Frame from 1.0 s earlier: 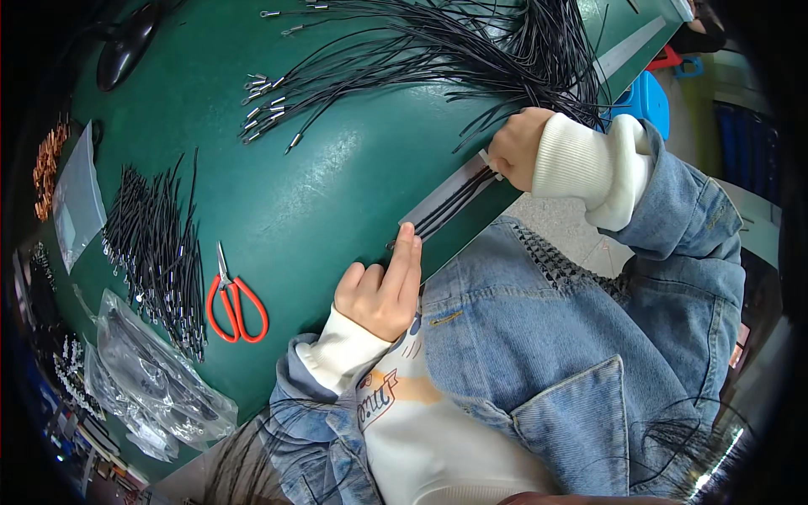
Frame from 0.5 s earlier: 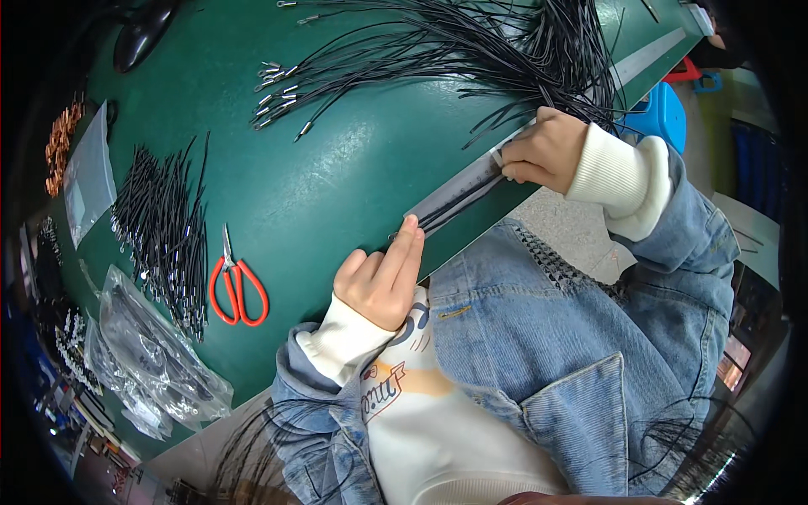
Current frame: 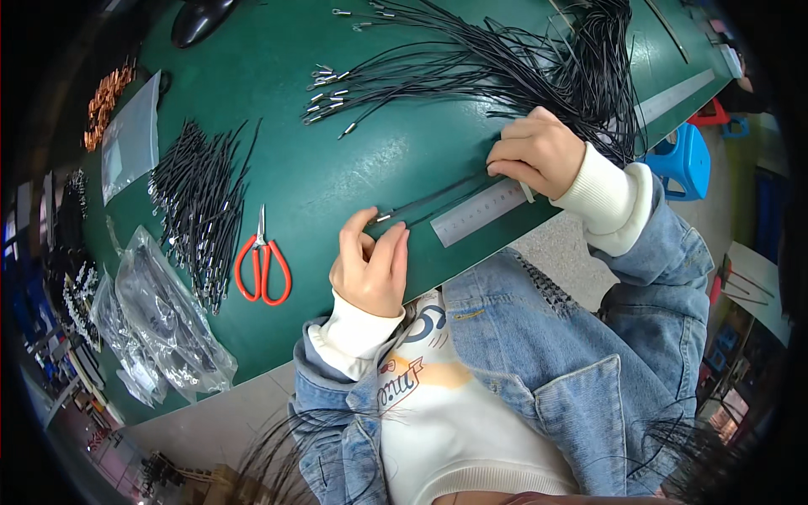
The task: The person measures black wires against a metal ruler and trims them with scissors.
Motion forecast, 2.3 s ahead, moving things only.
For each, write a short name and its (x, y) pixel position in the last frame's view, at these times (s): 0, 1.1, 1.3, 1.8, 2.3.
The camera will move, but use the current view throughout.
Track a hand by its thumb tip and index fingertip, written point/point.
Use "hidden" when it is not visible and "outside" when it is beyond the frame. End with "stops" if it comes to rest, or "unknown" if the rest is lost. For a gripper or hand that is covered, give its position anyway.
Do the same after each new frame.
short black wire with metal terminal: (432, 196) (583, 154) (545, 191) (497, 131) (404, 195)
short black wire with metal terminal: (444, 206) (509, 171) (497, 172) (479, 148) hidden
left hand: (396, 236)/(393, 225) (502, 223)/(488, 181) (471, 218)/(473, 196) (491, 207)/(488, 174) (383, 263)/(376, 241)
right hand: (495, 171)/(493, 164) (576, 166)/(569, 157) (554, 194)/(548, 188) (524, 159)/(523, 154) (442, 195)/(444, 185)

